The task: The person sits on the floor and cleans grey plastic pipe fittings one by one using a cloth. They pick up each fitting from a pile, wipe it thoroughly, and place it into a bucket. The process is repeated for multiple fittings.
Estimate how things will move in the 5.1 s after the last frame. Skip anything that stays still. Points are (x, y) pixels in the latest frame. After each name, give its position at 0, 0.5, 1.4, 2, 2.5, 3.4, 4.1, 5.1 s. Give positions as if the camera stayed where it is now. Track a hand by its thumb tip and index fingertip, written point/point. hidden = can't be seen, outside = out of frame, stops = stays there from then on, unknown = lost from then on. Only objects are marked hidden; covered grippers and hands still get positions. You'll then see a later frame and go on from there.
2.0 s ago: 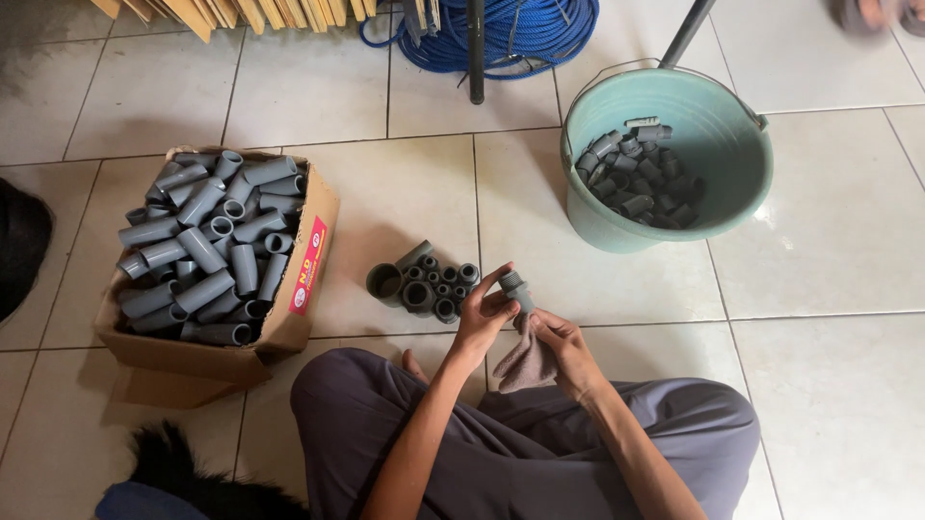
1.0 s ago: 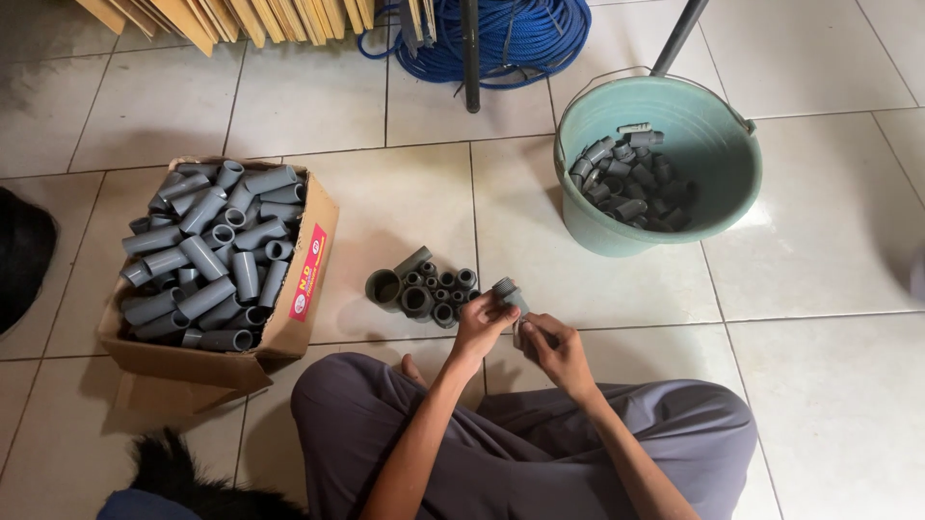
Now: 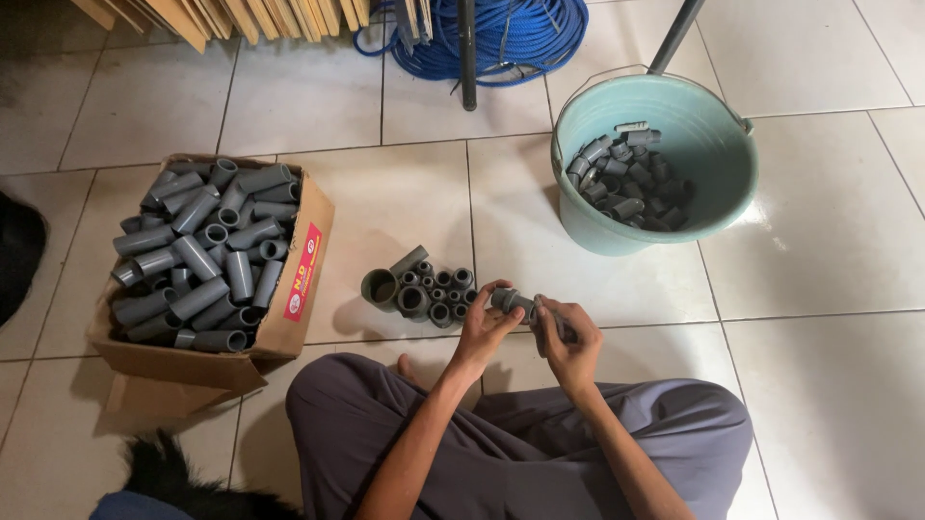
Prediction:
grey threaded pipe fitting: (513, 303) (505, 298) (493, 286) (440, 258) (444, 262) stops
brownish-grey cloth: (552, 329) (553, 334) (561, 332) (560, 332) (561, 330) (563, 327) (566, 315) (570, 309)
left hand: (521, 311)/(507, 286) (514, 301)/(497, 271) (496, 287)/(491, 257) (446, 267)/(443, 251) (444, 254)/(441, 252) (460, 221)/(457, 232) (622, 141)/(641, 122) (627, 188)/(619, 174)
right hand: (540, 305)/(539, 299) (541, 315)/(537, 310) (546, 310)/(548, 307) (541, 315)/(544, 310) (542, 313)/(545, 308) (545, 309)/(547, 305) (552, 299)/(547, 305) (560, 296)/(551, 302)

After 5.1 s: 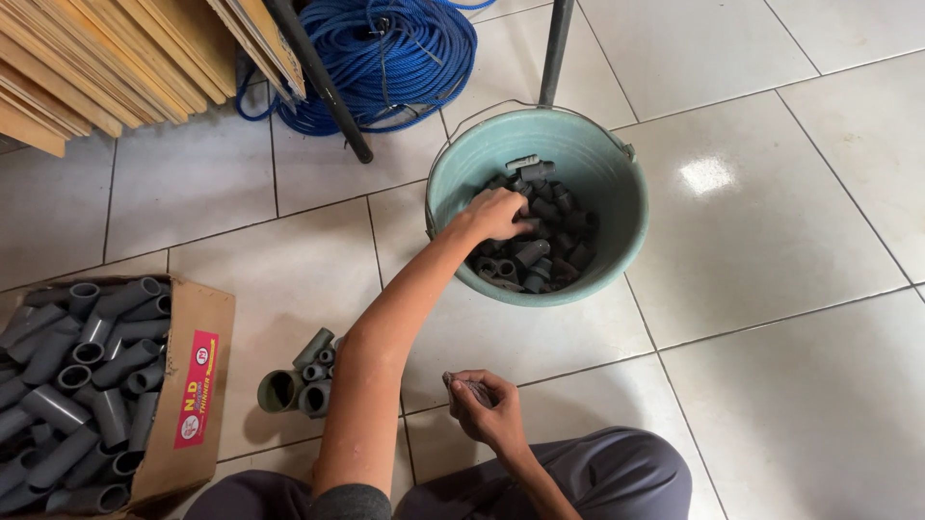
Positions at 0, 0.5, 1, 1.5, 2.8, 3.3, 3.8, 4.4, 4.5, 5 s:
small grey threaded pipe fitting: hidden (469, 207) (469, 186) (470, 280) (394, 422) (393, 416) (396, 417) (389, 415) (387, 415) (396, 422)
brownish-grey cloth: (470, 391) (469, 392) (473, 394) (485, 407) (419, 467) (416, 474) (419, 458) (418, 461) (412, 467) (424, 457)
left hand: (531, 230)/(522, 213) (488, 214)/(498, 217) (494, 203)/(491, 191) (467, 311)/(455, 288) (397, 436)/(405, 416) (385, 423)/(404, 403) (405, 428)/(403, 409) (406, 428)/(408, 405) (403, 426)/(400, 404) (396, 432)/(403, 413)
right hand: (456, 379)/(450, 386) (457, 378)/(451, 384) (458, 379)/(452, 383) (460, 389)/(461, 383) (404, 438)/(403, 432) (387, 447)/(389, 445) (405, 432)/(404, 426) (396, 439)/(395, 435) (383, 448)/(383, 442) (410, 432)/(407, 432)

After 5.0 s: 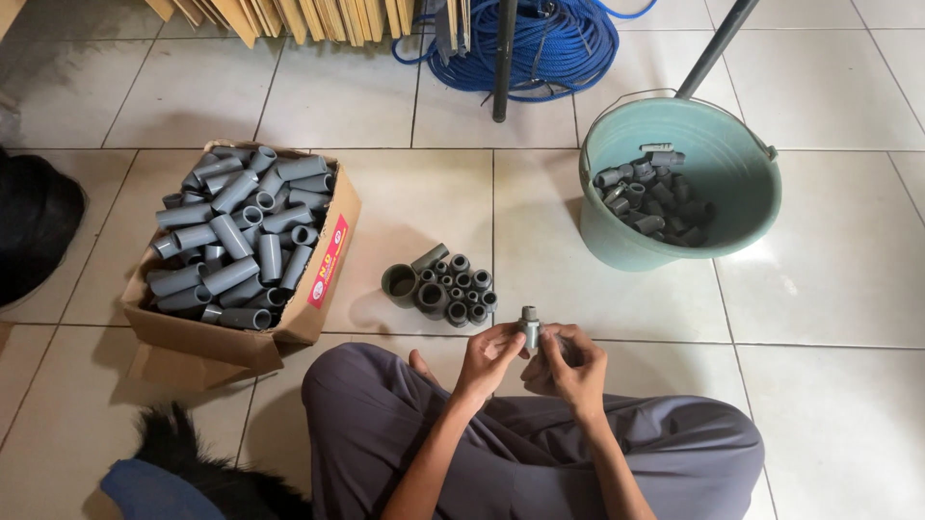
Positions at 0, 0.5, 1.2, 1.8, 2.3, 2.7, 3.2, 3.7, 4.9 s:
right hand: (546, 334)/(543, 334) (537, 341)/(538, 338) (549, 334)/(547, 336) (524, 345)/(525, 343) (539, 338)/(538, 335) (546, 339)/(543, 338) (539, 338)/(533, 336) (542, 342)/(541, 340) (538, 347)/(539, 343)

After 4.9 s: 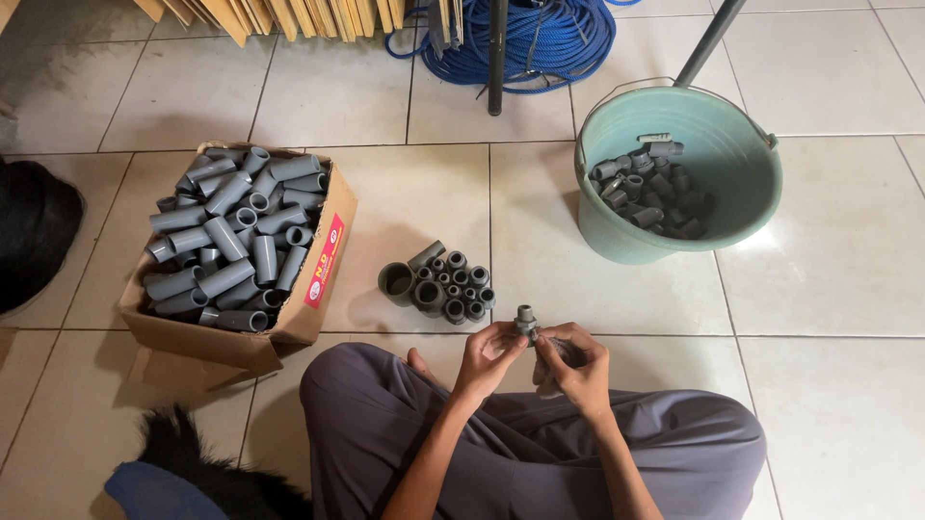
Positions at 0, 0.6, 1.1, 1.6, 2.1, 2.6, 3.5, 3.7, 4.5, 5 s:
small grey threaded pipe fitting: (526, 322) (524, 323) (527, 330) (527, 336) (529, 361) (538, 363) (529, 334) (532, 341) (538, 348) (529, 338)
brownish-grey cloth: (556, 363) (560, 366) (565, 351) (562, 354) (580, 384) (569, 399) (564, 359) (567, 356) stops
left hand: (530, 339)/(528, 328) (522, 332)/(527, 322) (531, 342)/(525, 320) (530, 344)/(529, 322) (529, 364)/(538, 347) (531, 368)/(541, 347) (535, 346)/(531, 324) (535, 350)/(533, 328) (538, 357)/(539, 334) (526, 345)/(530, 325)
right hand: (534, 344)/(535, 340) (532, 352)/(535, 347) (549, 334)/(545, 329) (551, 334)/(546, 332) (550, 356)/(543, 363) (551, 358)/(546, 366) (551, 337)/(551, 336) (553, 334)/(551, 332) (553, 331)/(549, 334) (549, 341)/(548, 338)

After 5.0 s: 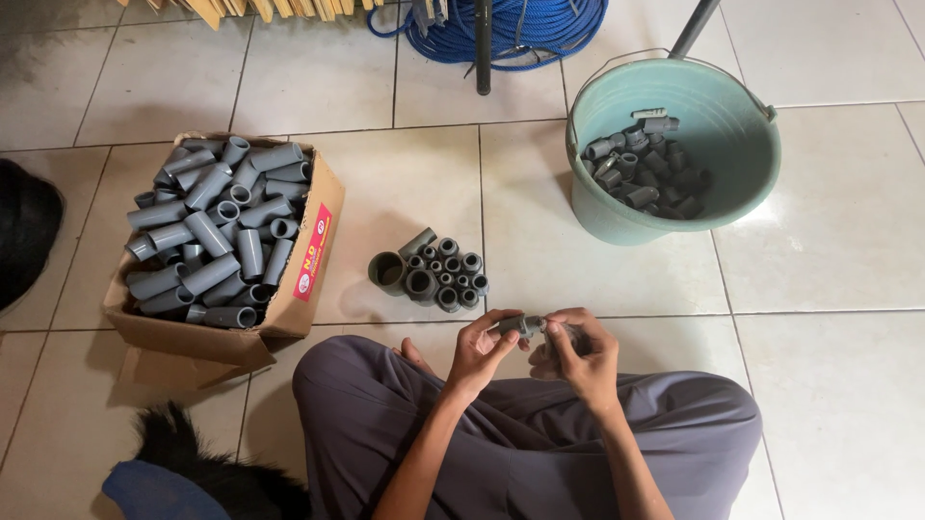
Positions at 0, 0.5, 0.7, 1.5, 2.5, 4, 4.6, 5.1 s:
small grey threaded pipe fitting: (522, 326) (526, 334) (529, 340) (496, 317) (502, 320) (519, 325) (532, 355) (518, 319)
brownish-grey cloth: (567, 344) (569, 360) (577, 365) (533, 352) (537, 352) (559, 346) (567, 376) (554, 343)
left hand: (520, 333)/(523, 312) (527, 340)/(527, 320) (532, 345)/(534, 323) (512, 328)/(494, 299) (517, 332)/(507, 297) (523, 335)/(522, 314) (532, 361)/(538, 343) (517, 332)/(508, 317)
right hand: (543, 329)/(541, 326) (543, 336)/(540, 342) (545, 350)/(543, 352) (518, 331)/(516, 330) (527, 332)/(526, 327) (538, 326)/(534, 322) (545, 347)/(539, 348) (539, 332)/(544, 324)

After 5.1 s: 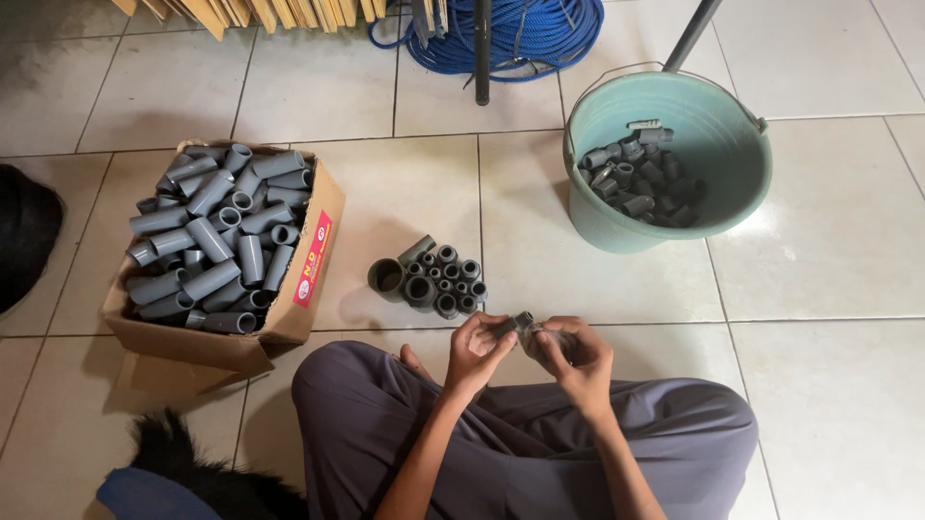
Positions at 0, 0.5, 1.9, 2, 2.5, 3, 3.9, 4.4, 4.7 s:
small grey threaded pipe fitting: (517, 324) (519, 320) (517, 326) (518, 326) (523, 332) (522, 332) (519, 341) stops
brownish-grey cloth: (554, 347) (541, 349) (542, 358) (544, 358) (557, 356) (559, 360) (556, 373) (559, 360) (560, 357)
left hand: (517, 336)/(508, 322) (516, 329)/(513, 328) (529, 344)/(510, 341) (526, 345)/(509, 339) (526, 350)/(511, 317) (524, 345)/(522, 321) (510, 335)/(515, 319) (517, 341)/(517, 323) (523, 345)/(517, 328)
right hand: (539, 336)/(543, 328) (531, 330)/(531, 326) (529, 338)/(530, 335) (530, 338)/(531, 333) (539, 338)/(539, 333) (537, 343)/(534, 343) (531, 358)/(527, 358) (537, 349)/(533, 349) (541, 343)/(535, 341)

